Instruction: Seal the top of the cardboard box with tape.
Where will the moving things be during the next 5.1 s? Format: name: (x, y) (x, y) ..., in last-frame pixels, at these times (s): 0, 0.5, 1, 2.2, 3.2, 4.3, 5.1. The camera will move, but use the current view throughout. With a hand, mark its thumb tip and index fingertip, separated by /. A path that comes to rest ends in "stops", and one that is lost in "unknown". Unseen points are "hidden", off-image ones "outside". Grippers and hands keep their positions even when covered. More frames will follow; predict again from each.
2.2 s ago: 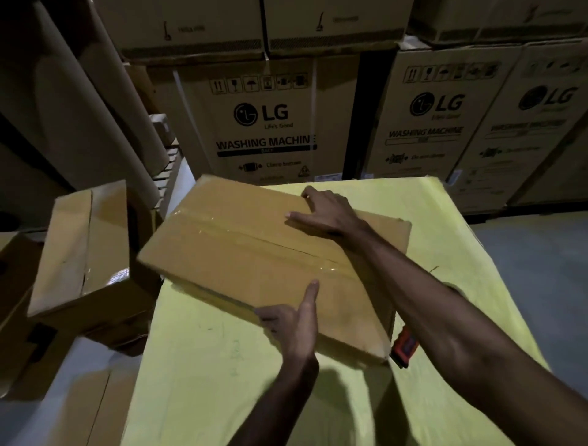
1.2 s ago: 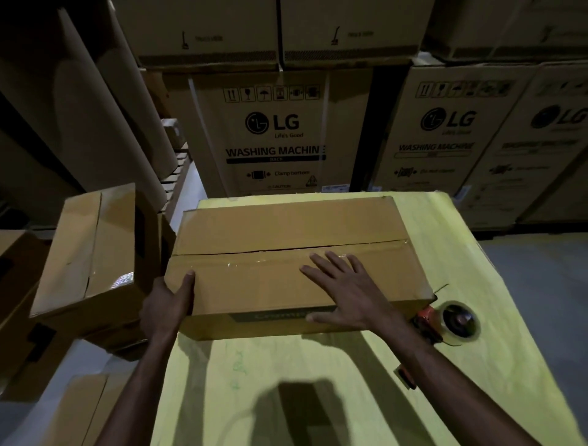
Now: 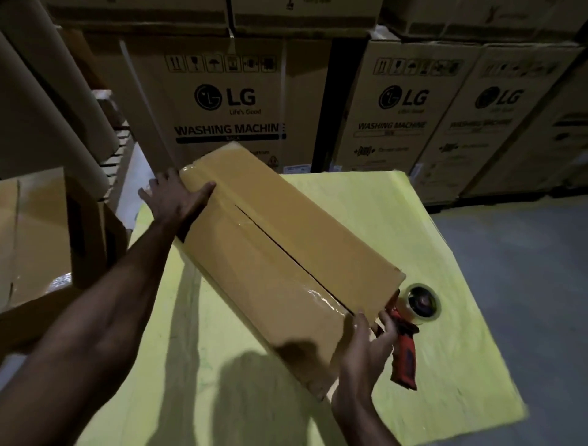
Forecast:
long brown cardboard box: (287, 262) (270, 257) (270, 274) (305, 288) (307, 283) stops
red tape dispenser with clear tape roll: (407, 324) (411, 316) (422, 325) (425, 269) (363, 260) (309, 259) (289, 141)
left hand: (212, 181)/(176, 182) (214, 233)/(186, 241) (215, 232)/(202, 230) (246, 233)/(232, 215) (289, 235)/(301, 246) (271, 277)/(283, 252) (278, 165)/(286, 152)
right hand: (363, 311)/(383, 311) (385, 348)/(416, 342) (404, 350)/(425, 348) (399, 290)/(410, 278) (355, 294)/(378, 261) (327, 295)/(360, 259) (297, 206)/(323, 164)

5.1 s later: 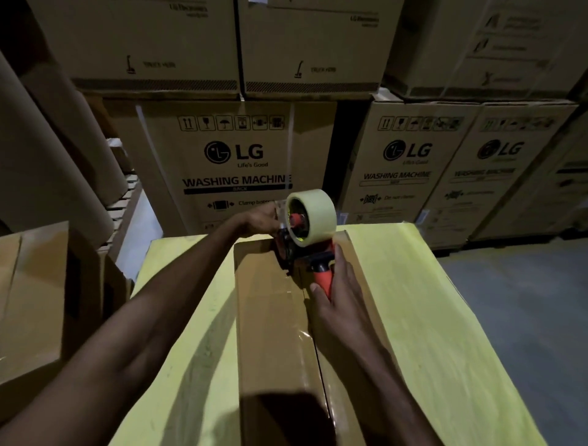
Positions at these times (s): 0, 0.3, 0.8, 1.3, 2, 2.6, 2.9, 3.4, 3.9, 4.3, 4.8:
red tape dispenser with clear tape roll: (309, 239) (309, 226) (321, 231) (314, 245) (297, 239) (296, 236) (299, 244) (305, 277) (304, 275) (316, 339) (315, 344)
left hand: (289, 232)/(297, 218) (292, 223)/(297, 215) (292, 204)/(299, 204) (285, 219)/(292, 210) (289, 233)/(290, 216) (277, 240)/(277, 249) (281, 239)/(274, 249) (288, 261)/(298, 247) (285, 266)/(296, 260) (289, 266)/(305, 254) (291, 323)/(310, 309)
right hand: (311, 284)/(339, 239) (313, 265)/(340, 226) (319, 277)/(352, 237) (309, 287)/(340, 251) (298, 280)/(328, 240) (298, 277)/(313, 237) (302, 290)/(316, 246) (306, 331)/(328, 282) (306, 328)/(325, 278) (319, 407)/(345, 345) (320, 415)/(345, 348)

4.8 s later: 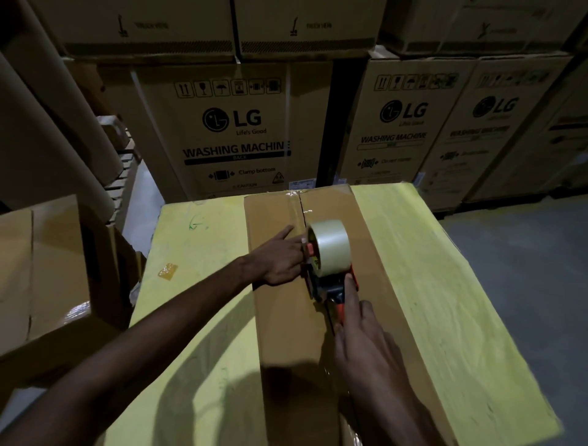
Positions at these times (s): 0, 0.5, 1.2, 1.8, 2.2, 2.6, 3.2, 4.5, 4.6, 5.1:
red tape dispenser with clear tape roll: (329, 268) (332, 278) (345, 311) (354, 339) (376, 405) (379, 406) outside outside outside outside
left hand: (303, 264)/(318, 253) (306, 253)/(317, 246) (311, 287)/(329, 278) (317, 286)/(327, 274) (324, 294)/(334, 268) (330, 356)/(339, 334) (334, 347)/(348, 319) outside/(369, 428) outside/(372, 429) outside
right hand: (336, 323)/(355, 267) (339, 330)/(351, 274) (358, 371)/(365, 307) (367, 402)/(370, 334) outside/(398, 401) outside/(401, 399) outside outside outside outside

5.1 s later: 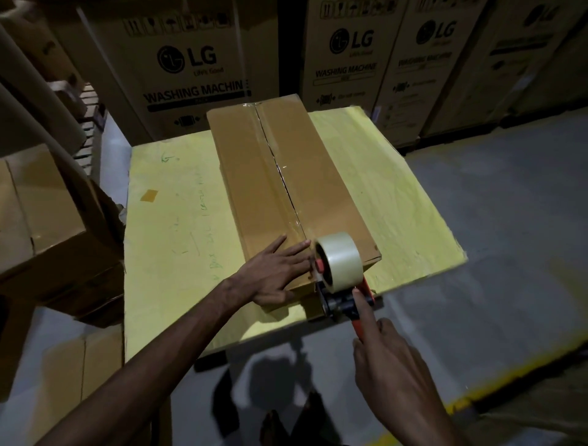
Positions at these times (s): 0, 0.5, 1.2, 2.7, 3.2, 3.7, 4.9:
long brown cardboard box: (285, 193) (285, 193) (285, 193) (285, 193) (285, 193) (274, 184) (275, 176)
red tape dispenser with clear tape roll: (342, 280) (345, 284) (364, 324) (351, 323) (350, 319) (381, 390) (370, 194)
left hand: (301, 290)/(322, 257) (311, 291)/(324, 273) (316, 287)/(332, 265) (317, 279)/(334, 290) (321, 285)/(334, 295) (299, 244)/(308, 244) (315, 271)/(314, 259)
right hand: (354, 338)/(363, 281) (357, 335)/(361, 286) (374, 383)/(382, 338) (359, 373)/(367, 330) (356, 371)/(363, 324) (380, 418)/(394, 389) (373, 206)/(376, 214)

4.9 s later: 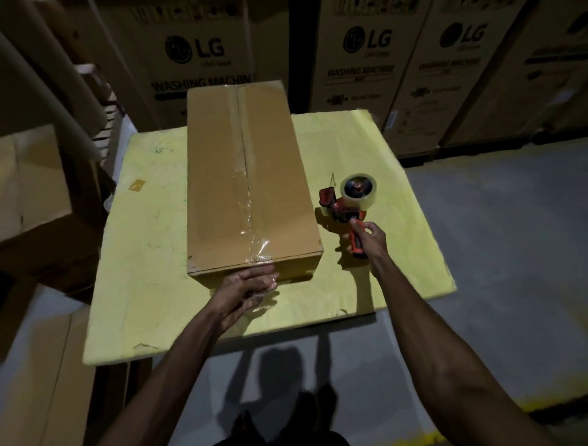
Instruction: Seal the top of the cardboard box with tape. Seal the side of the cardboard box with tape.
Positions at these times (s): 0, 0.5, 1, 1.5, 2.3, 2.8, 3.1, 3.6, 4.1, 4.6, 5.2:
red tape dispenser with clear tape roll: (349, 207) (339, 214) (336, 220) (336, 220) (336, 220) (336, 220) (336, 220) (338, 212) (369, 189) (319, 213) (282, 254)
left hand: (271, 284)/(274, 271) (274, 287)/(274, 270) (267, 294)/(272, 279) (263, 302)/(267, 295) (257, 264)/(252, 250) (263, 269)/(252, 240) (260, 269)/(259, 240) (269, 278)/(254, 246) (267, 238)/(268, 238) (236, 220)/(261, 246) (191, 286)/(227, 298)
right hand: (351, 221)/(354, 229) (349, 223)/(355, 222) (251, 275)/(253, 260) (251, 274)/(260, 237) (267, 265)/(270, 238) (270, 267)/(270, 238) (277, 272)/(281, 240) (326, 235)/(345, 237) (361, 216)/(364, 223) (323, 259)/(333, 248) (290, 300)/(296, 282)

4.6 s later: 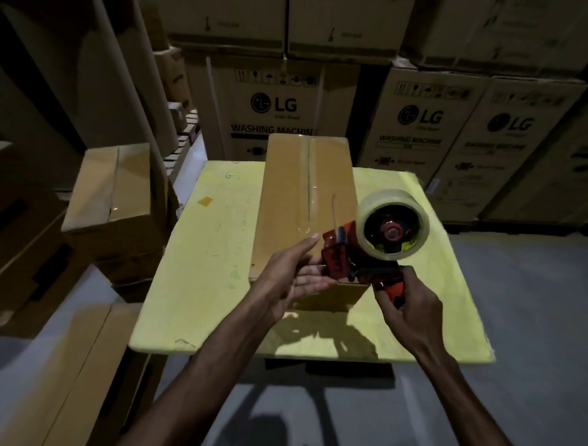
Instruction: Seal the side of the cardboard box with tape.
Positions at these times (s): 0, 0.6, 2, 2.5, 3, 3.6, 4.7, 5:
red tape dispenser with clear tape roll: (379, 246) (341, 275) (369, 237) (313, 252) (297, 249) (305, 231) (271, 254) (267, 261)
left hand: (318, 235)/(329, 263) (272, 281)/(293, 301) (328, 280)/(324, 268) (272, 286)/(281, 285) (248, 273)/(246, 281) (272, 276)/(279, 278) (244, 286)/(249, 289) (243, 289)/(247, 290)
right hand: (378, 287)/(390, 279) (345, 316)/(354, 301) (373, 269)/(377, 254) (339, 277)/(341, 258) (331, 267)/(323, 250) (336, 256)/(328, 239) (303, 274)/(300, 255) (302, 278)/(296, 257)

